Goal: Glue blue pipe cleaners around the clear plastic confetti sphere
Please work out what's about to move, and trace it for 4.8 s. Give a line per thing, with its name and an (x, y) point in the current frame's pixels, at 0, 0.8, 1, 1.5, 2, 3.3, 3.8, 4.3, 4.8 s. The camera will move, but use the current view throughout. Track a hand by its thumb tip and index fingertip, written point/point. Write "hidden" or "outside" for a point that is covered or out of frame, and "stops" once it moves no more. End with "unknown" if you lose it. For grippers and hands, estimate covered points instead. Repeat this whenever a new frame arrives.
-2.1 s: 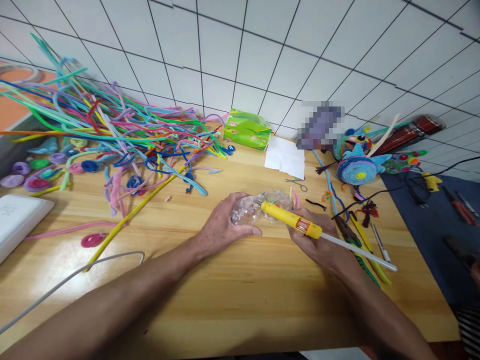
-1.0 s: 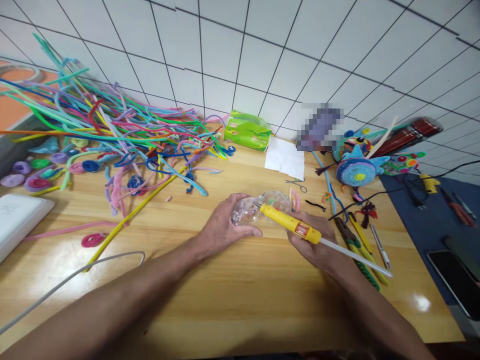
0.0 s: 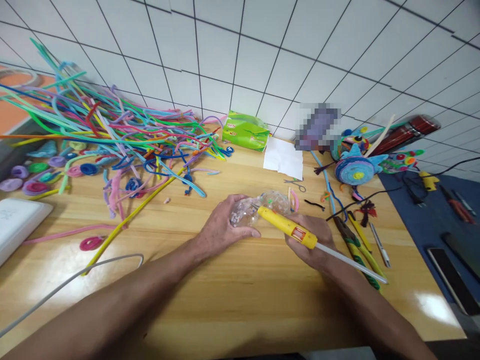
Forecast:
yellow hot glue gun: (288, 227) (290, 217) (327, 187) (333, 175) (325, 175) stops
clear plastic half sphere: (245, 212) (246, 212) (244, 212) (246, 216) (248, 217) (245, 222) (247, 224) stops
green and yellow pliers: (353, 247) (353, 247) (353, 247) (353, 247) (353, 247) (319, 252) (296, 235) (293, 237) (294, 240)
left hand: (263, 233)/(248, 199) (261, 231)/(247, 200) (255, 224)/(249, 201) (252, 221)/(249, 204) (251, 220)/(249, 204) (249, 206)/(244, 207) (245, 206)/(245, 208) (240, 208)/(244, 207) (238, 210)/(244, 208)
right hand: (291, 226)/(283, 222) (291, 222)/(283, 219) (313, 197)/(312, 196) (321, 179)/(320, 187) (339, 199)/(342, 192) (309, 270)/(294, 261) (302, 247)/(288, 221) (301, 250)/(289, 230) (306, 254)/(295, 240)

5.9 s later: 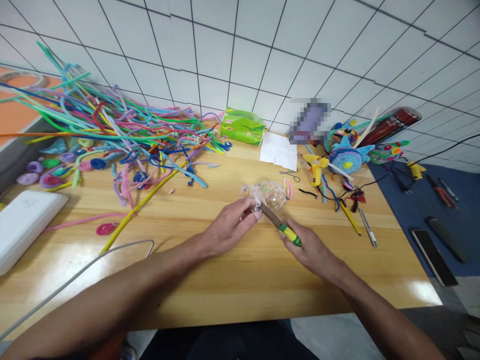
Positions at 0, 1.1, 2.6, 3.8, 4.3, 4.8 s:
clear plastic half sphere: (253, 199) (239, 197) (239, 194) (246, 193) (257, 195) (256, 194)
green and yellow pliers: (282, 226) (288, 221) (284, 226) (291, 235) (279, 236) (293, 239)
left hand: (260, 214)/(259, 218) (254, 213)/(255, 212) (253, 211)/(257, 203) (256, 215)/(264, 207) (258, 216)/(269, 213) (249, 200)/(256, 198)
right hand: (282, 235)/(278, 232) (293, 230)/(286, 216) (282, 239)/(285, 243) (286, 244)/(290, 250) (274, 248)/(272, 253) (295, 248)/(287, 239)

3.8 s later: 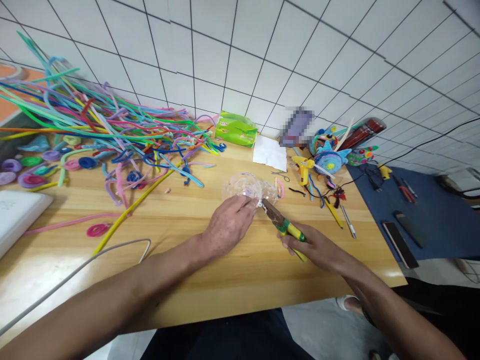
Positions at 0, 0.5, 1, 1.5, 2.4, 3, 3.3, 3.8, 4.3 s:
clear plastic half sphere: (243, 190) (253, 191) (252, 191) (253, 195) (256, 198) (253, 197) (256, 195) (258, 198) (253, 203)
green and yellow pliers: (285, 227) (274, 228) (286, 232) (282, 231) stops
left hand: (253, 210)/(260, 203) (255, 210)/(265, 208) (246, 197)/(252, 195) (250, 208)/(256, 202) (254, 213)/(260, 211) (252, 209)/(259, 201) (253, 211)/(261, 203) (251, 211)/(257, 208) (243, 205)/(246, 206)
right hand: (280, 236)/(283, 243) (270, 240)/(267, 246) (288, 240)/(280, 233) (285, 221)/(280, 210) (270, 198)/(273, 199) (275, 207)/(282, 220) (276, 201)/(276, 198) (267, 199)/(269, 191) (263, 204)/(260, 196)

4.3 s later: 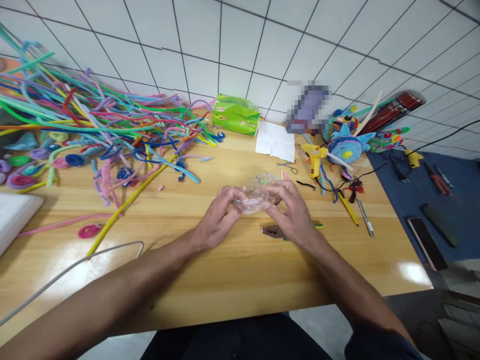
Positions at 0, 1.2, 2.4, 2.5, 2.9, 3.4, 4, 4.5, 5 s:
clear plastic half sphere: (253, 201) (258, 195) (260, 200) (259, 201) (259, 200) (259, 198) (260, 198) (260, 202) (262, 194)
left hand: (241, 204)/(245, 204) (251, 208)/(249, 202) (254, 208)/(249, 210) (253, 208)/(249, 211) (255, 211)/(252, 208) (255, 207)/(250, 206) (252, 207)/(250, 207) (250, 209)/(248, 214) (256, 213)/(252, 215)
right hand: (264, 203)/(261, 194) (273, 206)/(272, 207) (275, 205)/(274, 207) (275, 206)/(274, 207) (275, 206)/(274, 207) (274, 206)/(274, 206) (273, 207)/(273, 207) (274, 207)/(274, 208) (256, 215)/(257, 217)

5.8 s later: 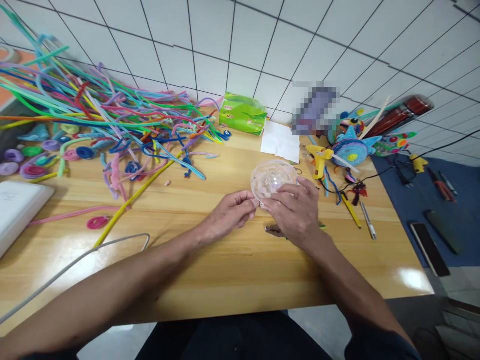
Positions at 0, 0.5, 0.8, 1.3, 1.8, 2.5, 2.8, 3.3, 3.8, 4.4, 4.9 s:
yellow hot glue gun: (320, 155) (320, 155) (320, 155) (320, 155) (320, 155) (320, 155) (320, 155) (320, 155) (320, 156) (296, 172) (287, 176)
clear plastic half sphere: (273, 183) (264, 182) (260, 180) (263, 180) (273, 172) (263, 190) (260, 195) (252, 188) (245, 190) stops
left hand: (262, 201)/(252, 210) (249, 202)/(244, 209) (246, 200)/(237, 209) (255, 199)/(247, 212) (250, 209)/(241, 222) (252, 197)/(251, 201) (244, 188)/(251, 189) (260, 211)/(250, 174) (249, 203)/(247, 167) (254, 206)/(242, 166) (255, 207)/(245, 167)
right hand: (267, 202)/(258, 206) (256, 205)/(248, 210) (254, 199)/(248, 202) (260, 198)/(258, 201) (279, 186)/(280, 189) (269, 196)/(266, 189) (271, 192)/(267, 193) (253, 200)/(254, 193) (314, 163)/(317, 164) (295, 184)/(295, 193) (283, 188)/(293, 201)

